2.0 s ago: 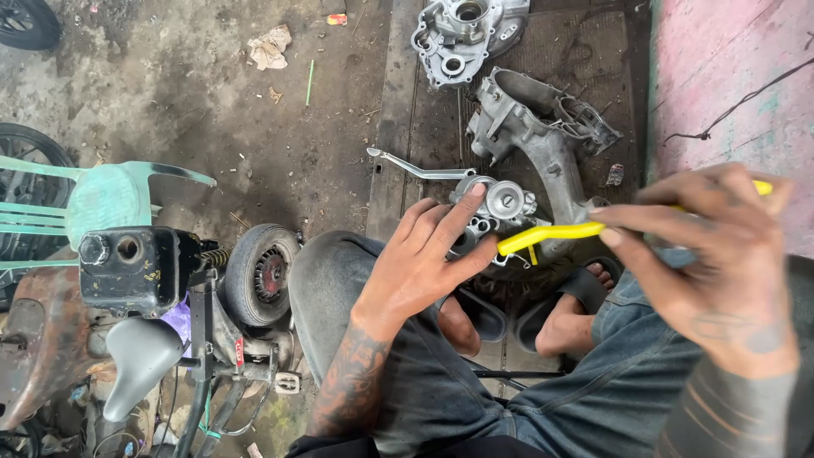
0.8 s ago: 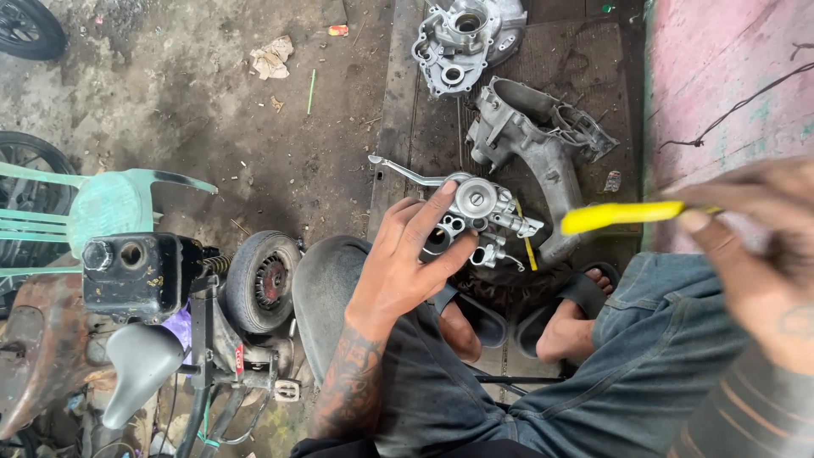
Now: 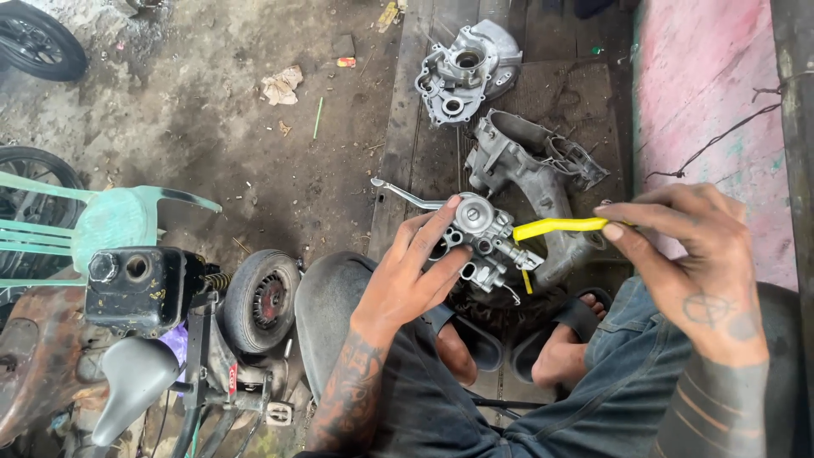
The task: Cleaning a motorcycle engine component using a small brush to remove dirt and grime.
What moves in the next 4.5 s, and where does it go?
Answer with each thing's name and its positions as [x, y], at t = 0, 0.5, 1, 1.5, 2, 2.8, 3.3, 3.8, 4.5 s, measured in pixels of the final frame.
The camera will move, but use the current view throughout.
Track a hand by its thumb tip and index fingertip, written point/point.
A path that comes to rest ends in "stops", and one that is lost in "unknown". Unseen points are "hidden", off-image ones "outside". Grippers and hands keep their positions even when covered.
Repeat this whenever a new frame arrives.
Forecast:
small silver engine component with cylindrical motor: [473, 239] [478, 238] [474, 238] [463, 236] [447, 233] [435, 216] [488, 241] [533, 286] [534, 344]
yellow angled cleaning brush: [630, 224] [646, 221] [634, 236] [635, 253] [577, 262] [559, 240] [669, 210] [661, 243] [592, 241]
left hand: [452, 249]/[460, 249] [462, 240]/[479, 246] [457, 241]/[479, 244] [449, 253]/[437, 218] [438, 260]/[423, 224] [436, 239]/[403, 203] [484, 259]/[496, 267] [525, 324]/[537, 321] [517, 377]/[530, 369]
right hand: [608, 229]/[602, 207] [610, 217]/[612, 202] [608, 241]/[604, 228] [624, 249]/[616, 226] [561, 258]/[556, 244] [543, 241]/[546, 225] [678, 217]/[673, 199] [657, 239]/[649, 224] [551, 241]/[584, 252]

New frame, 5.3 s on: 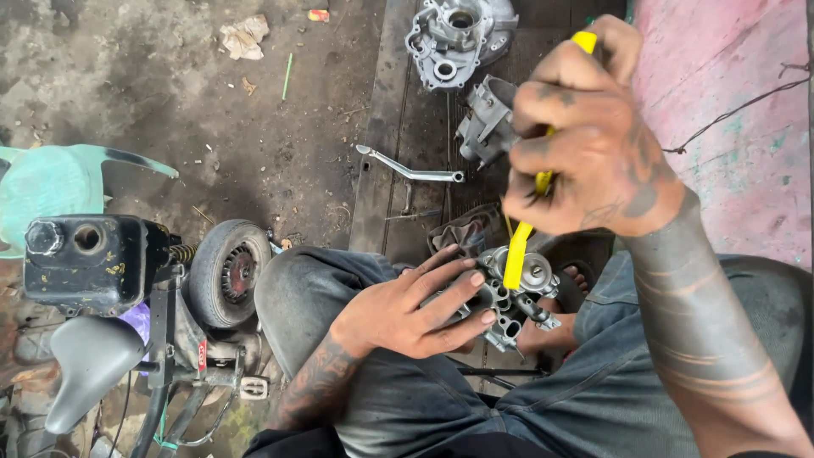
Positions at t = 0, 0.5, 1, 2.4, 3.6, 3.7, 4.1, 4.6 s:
small silver engine component with cylindrical motor: [506, 295] [499, 304] [499, 292] [477, 172] [469, 136] [467, 134] [478, 139] [492, 133]
yellow angled cleaning brush: [547, 165] [503, 216] [510, 163] [561, 142] [685, 106] [647, 122] [649, 128] [675, 121]
left hand: [474, 328]/[491, 316] [467, 328]/[487, 317] [466, 329]/[479, 317] [434, 201]/[405, 134] [491, 130]/[439, 117] [488, 132]/[437, 114] [501, 132]/[450, 117] [514, 125]/[464, 113]
right hand: [497, 196]/[528, 203] [488, 203]/[520, 202] [473, 190]/[505, 192] [549, 137]/[512, 151] [586, 138]/[654, 106] [574, 149]/[640, 117] [569, 148]/[634, 127] [574, 151]/[639, 120]

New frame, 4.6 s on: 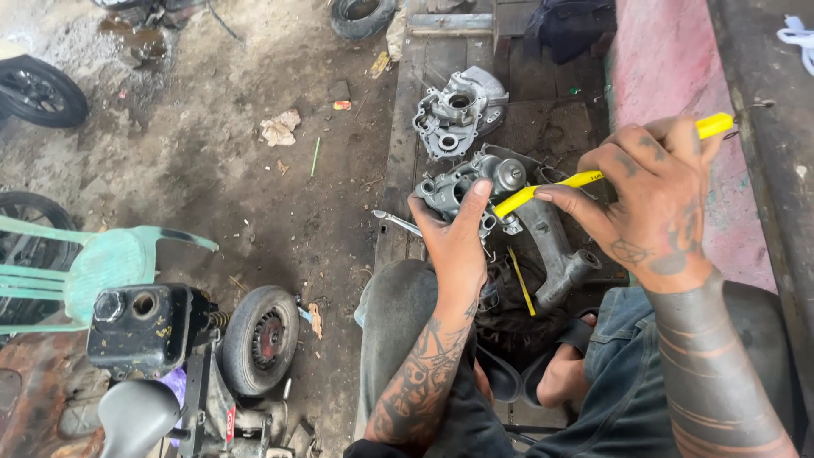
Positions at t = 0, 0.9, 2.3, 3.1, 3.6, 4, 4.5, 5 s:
small silver engine component with cylindrical motor: [468, 191] [467, 196] [463, 205] [452, 210] [471, 226] [470, 232] [477, 241] [490, 259]
yellow angled cleaning brush: [607, 172] [617, 183] [626, 172] [585, 186] [582, 197] [592, 196] [622, 173] [618, 176]
left hand: [483, 184]/[446, 177] [472, 190]/[438, 170] [455, 191]/[410, 185] [431, 186]/[412, 182] [432, 199]/[476, 187] [429, 200]/[487, 187] [441, 229]/[473, 191] [475, 275]/[490, 218]
right hand: [533, 200]/[581, 173] [535, 211]/[584, 185] [559, 197]/[599, 173] [536, 210]/[566, 187] [551, 221]/[573, 205] [547, 226]/[571, 199] [570, 185]/[596, 181] [564, 209]/[590, 186]

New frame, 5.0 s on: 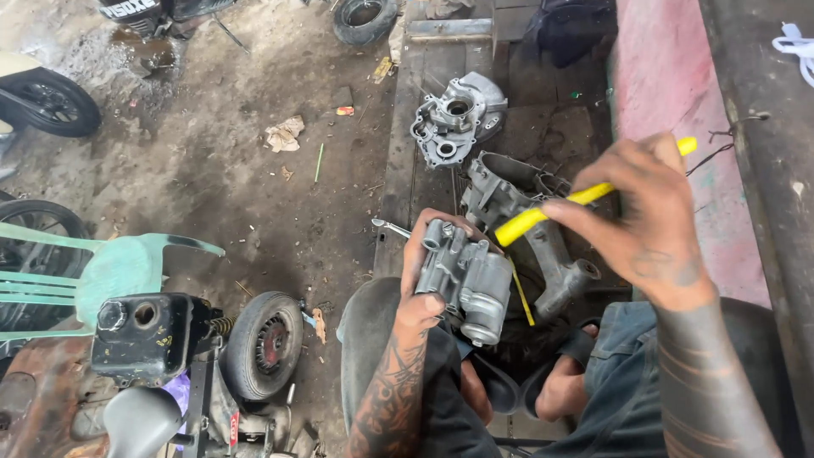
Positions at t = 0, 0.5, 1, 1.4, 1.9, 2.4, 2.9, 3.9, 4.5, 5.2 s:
small silver engine component with cylindrical motor: [462, 280] [473, 282] [491, 286] [501, 279] [482, 280] [489, 283] [499, 264] [500, 256] [494, 244] [495, 236]
yellow angled cleaning brush: [595, 192] [565, 208] [595, 200] [583, 202] [597, 192] [580, 206] [573, 196] [581, 197] [608, 181] [612, 185]
left hand: [443, 298]/[464, 236] [444, 296]/[473, 228] [483, 309]/[489, 243] [503, 296]/[493, 239] [472, 298]/[480, 243] [475, 300]/[484, 243] [487, 280]/[480, 228] [498, 271]/[482, 222] [492, 259]/[477, 221] [502, 244]/[482, 202]
right hand: [541, 226]/[568, 202] [519, 248]/[542, 215] [536, 235]/[569, 204] [526, 248]/[558, 208] [539, 222]/[572, 196] [535, 229]/[567, 201] [527, 212]/[560, 196] [533, 207]/[572, 195] [542, 189]/[580, 185] [561, 184]/[593, 187]

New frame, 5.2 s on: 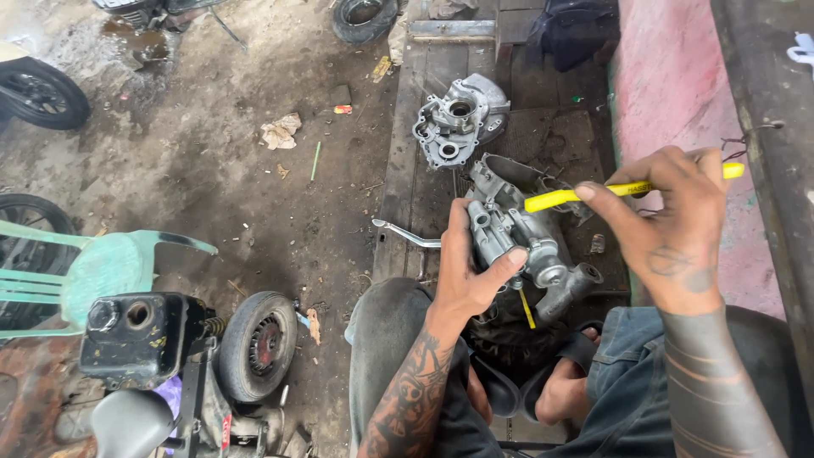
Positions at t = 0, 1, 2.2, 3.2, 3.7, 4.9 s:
small silver engine component with cylindrical motor: [514, 237] [533, 266] [498, 270] [525, 262] [526, 264] [488, 292]
yellow angled cleaning brush: [632, 188] [599, 232] [590, 229] [592, 232] [604, 221] [580, 232]
left hand: [523, 246]/[499, 202] [560, 285]/[513, 245] [521, 290]/[479, 247] [554, 284]/[507, 240] [554, 280]/[512, 239] [499, 294]/[479, 261]
right hand: [580, 185]/[613, 189] [563, 236]/[596, 227] [554, 242]/[586, 232] [550, 247]/[580, 232] [561, 241]/[591, 223] [565, 237]/[581, 223]

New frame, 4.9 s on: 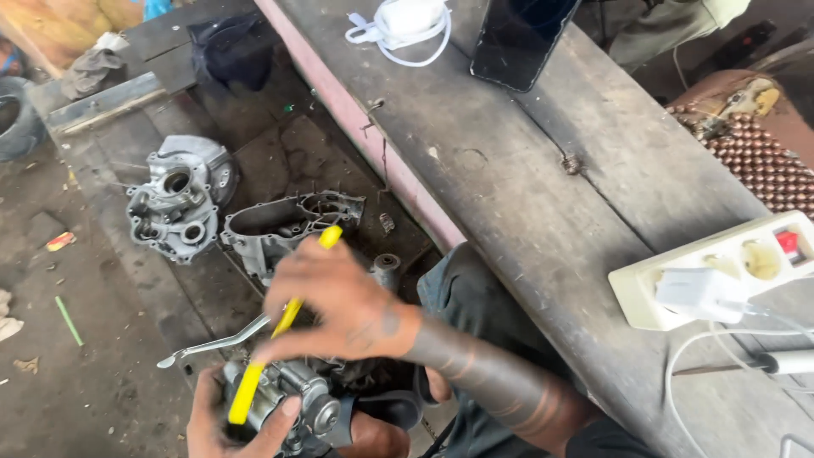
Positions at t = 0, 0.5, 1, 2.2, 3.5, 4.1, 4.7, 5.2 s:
small silver engine component with cylindrical motor: [282, 403] [284, 411] [292, 406] [265, 379] [265, 381] [254, 387] [264, 382] [263, 378]
yellow angled cleaning brush: [286, 321] [288, 309] [293, 307] [304, 286] [300, 280] [300, 288] [280, 311] [276, 313]
left hand: [291, 399]/[255, 375] [283, 391]/[223, 366] [298, 391]/[270, 380] [301, 370]/[247, 366] [291, 372]/[235, 368] [288, 373]/[225, 371] [289, 370]/[227, 364] [289, 369]/[226, 371]
right hand: [269, 343]/[283, 308] [267, 338]/[288, 298] [273, 340]/[294, 299] [277, 325]/[301, 285] [266, 316]/[289, 286] [270, 332]/[291, 298] [258, 344]/[279, 313] [259, 344]/[276, 315]

